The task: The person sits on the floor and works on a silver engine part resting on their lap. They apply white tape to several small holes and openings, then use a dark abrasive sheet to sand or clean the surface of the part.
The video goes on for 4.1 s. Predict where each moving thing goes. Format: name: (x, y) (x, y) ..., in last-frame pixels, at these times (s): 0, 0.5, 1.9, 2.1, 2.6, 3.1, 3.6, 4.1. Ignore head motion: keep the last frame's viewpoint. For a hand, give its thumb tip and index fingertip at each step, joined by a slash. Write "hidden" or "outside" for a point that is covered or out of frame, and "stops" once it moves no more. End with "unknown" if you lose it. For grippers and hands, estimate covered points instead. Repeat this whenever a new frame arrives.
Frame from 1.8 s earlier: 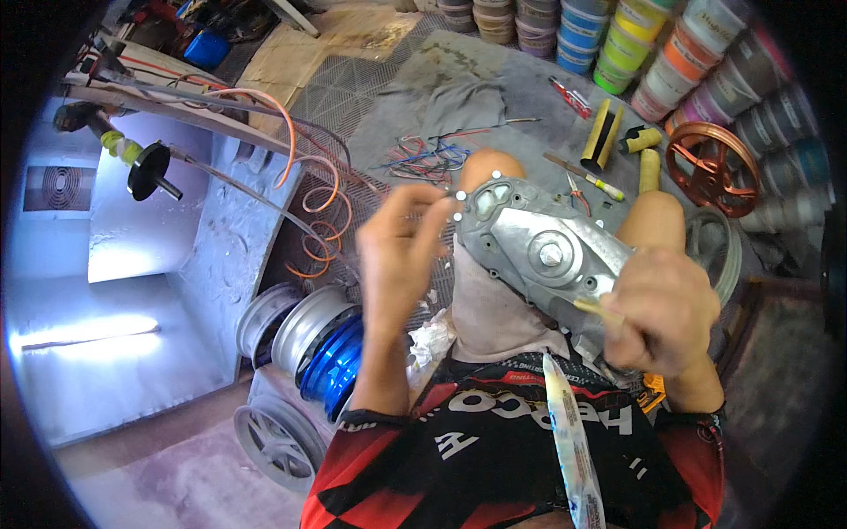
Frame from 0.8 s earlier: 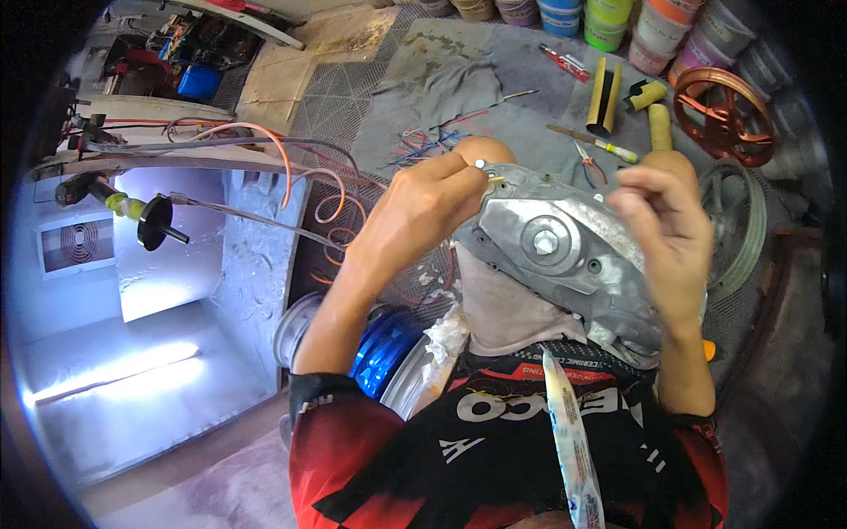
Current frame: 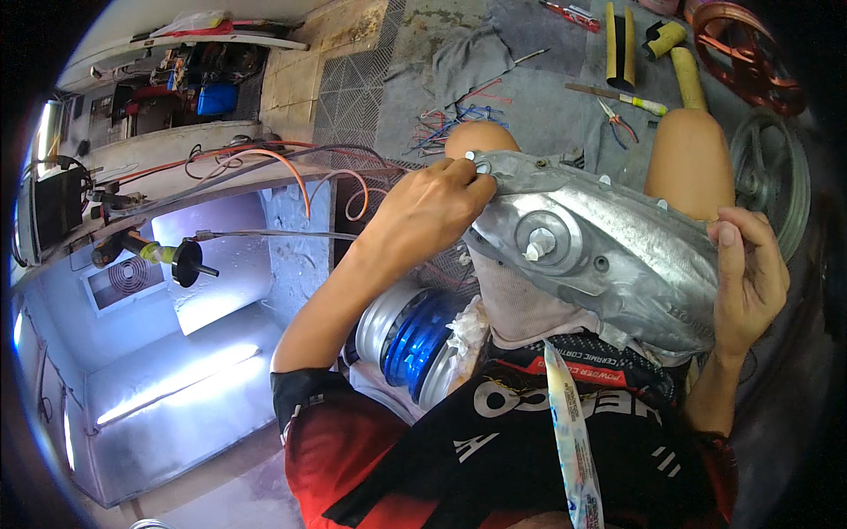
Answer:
white tape roll: hidden hidden hidden hidden (671, 168) (696, 160) (764, 302) (734, 338)
small rolled yellow-black sandpaper strip: (511, 168) (538, 161) (538, 161) (538, 161) (538, 161) (538, 161) hidden hidden
left hand: (473, 203)/(474, 190) (486, 192)/(473, 181) (464, 200)/(460, 182) (433, 198)/(430, 172) (361, 186)/(361, 172) (437, 235)/(428, 201) (754, 300)/(766, 224) (716, 305)/(711, 245)
right hand: (727, 224)/(724, 211) (733, 242)/(731, 230) (776, 213)/(770, 201) (755, 208)/(749, 203) (677, 193)/(680, 184) (704, 167)/(703, 162) (791, 325)/(781, 293) (718, 385)/(776, 231)

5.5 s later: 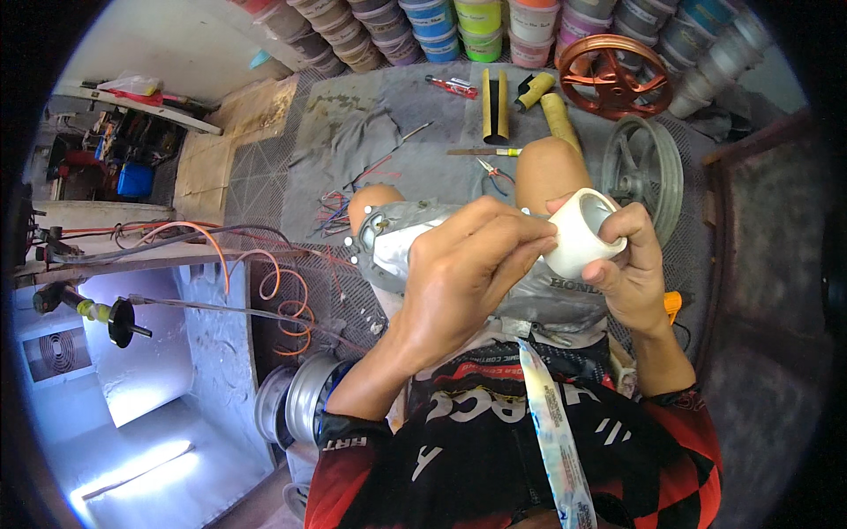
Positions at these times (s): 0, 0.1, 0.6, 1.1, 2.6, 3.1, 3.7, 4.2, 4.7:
white tape roll: (585, 234) (584, 237) (576, 230) (575, 216) (604, 224) hidden hidden hidden hidden
piece of white tape: hidden hidden hidden (523, 221) (456, 223) (511, 228) (530, 258) (516, 289) (511, 280)
left hand: (536, 251)/(540, 225) (537, 250)/(541, 232) (537, 239)/(534, 207) (506, 215)/(498, 206) (455, 209)/(446, 187) (506, 258)/(501, 203) (453, 246)/(418, 187) (500, 276)/(496, 263) (502, 267)/(498, 250)
right hand: (583, 272)/(600, 238) (577, 269)/(598, 242) (555, 274)/(584, 234) (569, 251)/(585, 224) (581, 260)/(611, 229) (578, 144)/(583, 131) (542, 240)/(544, 230) (527, 273)/(529, 259) (533, 285)/(524, 264)

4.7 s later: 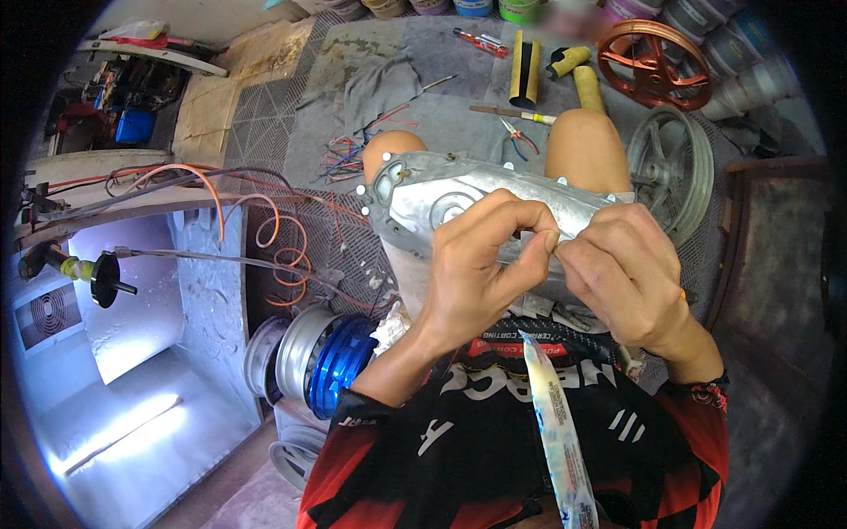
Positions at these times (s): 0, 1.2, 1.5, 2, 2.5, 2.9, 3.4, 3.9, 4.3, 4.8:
silver engine cover: (470, 198) (485, 227) (479, 230) (416, 240) (421, 239) (484, 258) stops
small rolled yellow-black sandpaper strip: hidden hidden hidden hidden hidden hidden (394, 199) (441, 211) (462, 182) (475, 215)
piece of white tape: (556, 258) (333, 216) (322, 216) (297, 231) (316, 226) (343, 190) (339, 144) (432, 146) (367, 96) (365, 131)
left hand: (545, 241)/(545, 222) (328, 226)/(296, 201) (325, 229)/(293, 207) (304, 241)/(275, 223) (323, 241)/(301, 219) (358, 219)/(321, 186) (381, 210)/(307, 142) (431, 211)/(350, 116) (447, 194)/(297, 84) (466, 231)/(270, 127)
right hand: (576, 267)/(575, 244) (584, 230)/(584, 197) (579, 211)/(573, 157) (433, 169)/(429, 162) (437, 162)/(440, 156) (442, 173)/(438, 163) (410, 195)/(388, 192) (468, 218)/(459, 193) (469, 199)/(475, 176) (477, 217)/(479, 194)

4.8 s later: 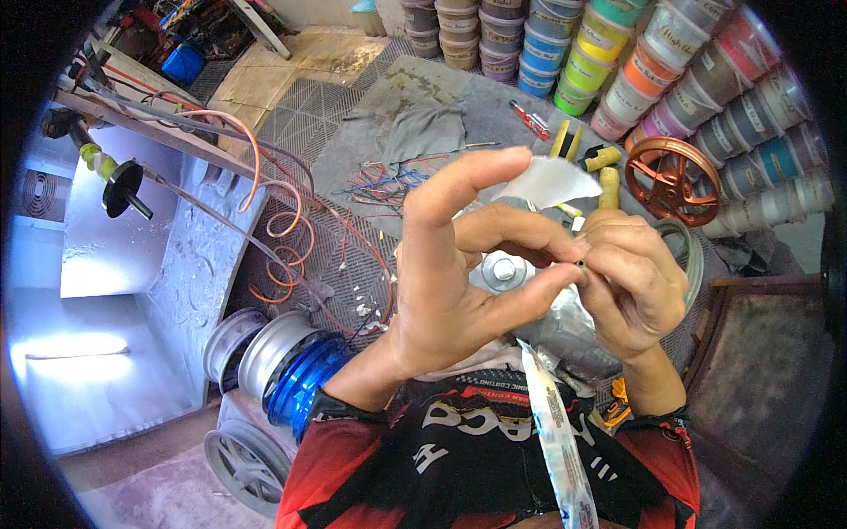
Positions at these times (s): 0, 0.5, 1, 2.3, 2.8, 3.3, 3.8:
piece of white tape: (549, 181) (539, 169) (543, 188) (516, 196) (530, 173) (533, 175) (534, 207)
left hand: (565, 273)/(510, 143) (563, 274)/(503, 146) (564, 278)/(510, 169) (561, 269)/(497, 178) (554, 277)/(495, 163) (549, 265)/(490, 154) (552, 268)/(504, 202)
right hand: (557, 268)/(579, 251) (568, 275)/(584, 258) (570, 273)/(590, 262) (557, 275)/(579, 271) (569, 275)/(590, 270) (562, 274)/(579, 262) (557, 274)/(576, 262)

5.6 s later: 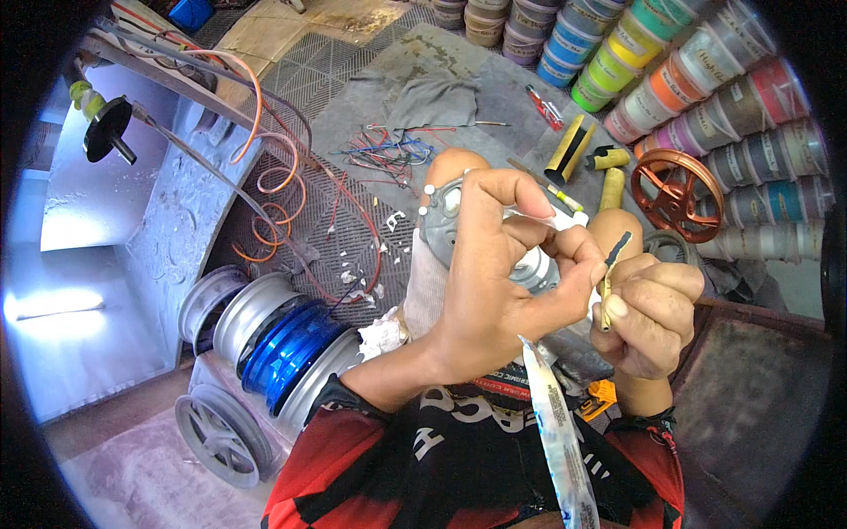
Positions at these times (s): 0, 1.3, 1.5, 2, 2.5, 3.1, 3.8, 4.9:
small rolled yellow-black sandpaper strip: (609, 280) (582, 246) (566, 260) (576, 266) (577, 274) (575, 274) (588, 251) hidden
piece of white tape: (549, 220) (482, 165) (564, 125) (540, 145) (518, 211) (562, 193) (565, 287) (584, 291)
left hand: (594, 277)/(542, 208) (464, 242)/(436, 157) (547, 282)/(525, 127) (547, 275)/(512, 170) (538, 278)/(521, 234) (552, 299)/(525, 216) (556, 292)/(558, 259) (575, 265)/(579, 247)
right hand: (587, 309)/(612, 305) (574, 254)/(581, 240) (564, 268)/(576, 251) (575, 269)/(562, 252) (579, 276)/(562, 257) (574, 272)/(573, 262) (594, 253)/(619, 244) (588, 266)/(618, 251)

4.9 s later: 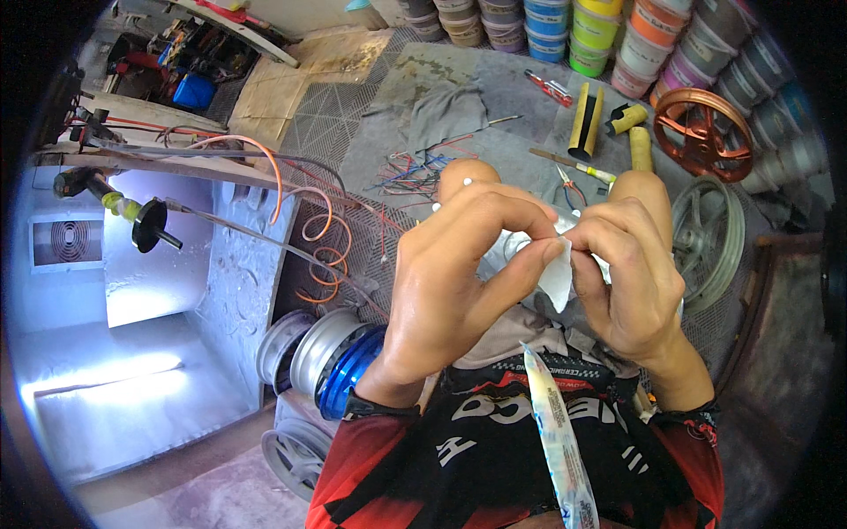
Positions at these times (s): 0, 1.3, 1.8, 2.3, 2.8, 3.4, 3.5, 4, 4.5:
small rolled yellow-black sandpaper strip: hidden (587, 282) (592, 262) (590, 260) (589, 258) (565, 240) (570, 243) (607, 243) (601, 236)
piece of white tape: (557, 275) (570, 275) (572, 257) (574, 238) hidden hidden hidden hidden hidden
left hand: (545, 251)/(537, 233) (564, 296)/(529, 270) (564, 299)/(560, 275) (572, 283)/(564, 253) (571, 275)/(560, 256) (555, 240)/(538, 228) (560, 247)/(544, 231) (579, 247)/(577, 224) (569, 255)/(569, 227)
right hand: (565, 248)/(578, 226) (567, 299)/(585, 278) (572, 291)/(582, 261) (568, 287)/(596, 261) (568, 280)/(591, 251) (582, 249)/(587, 220) (579, 247)/(588, 220) (590, 241)/(593, 226) (573, 251)/(586, 229)

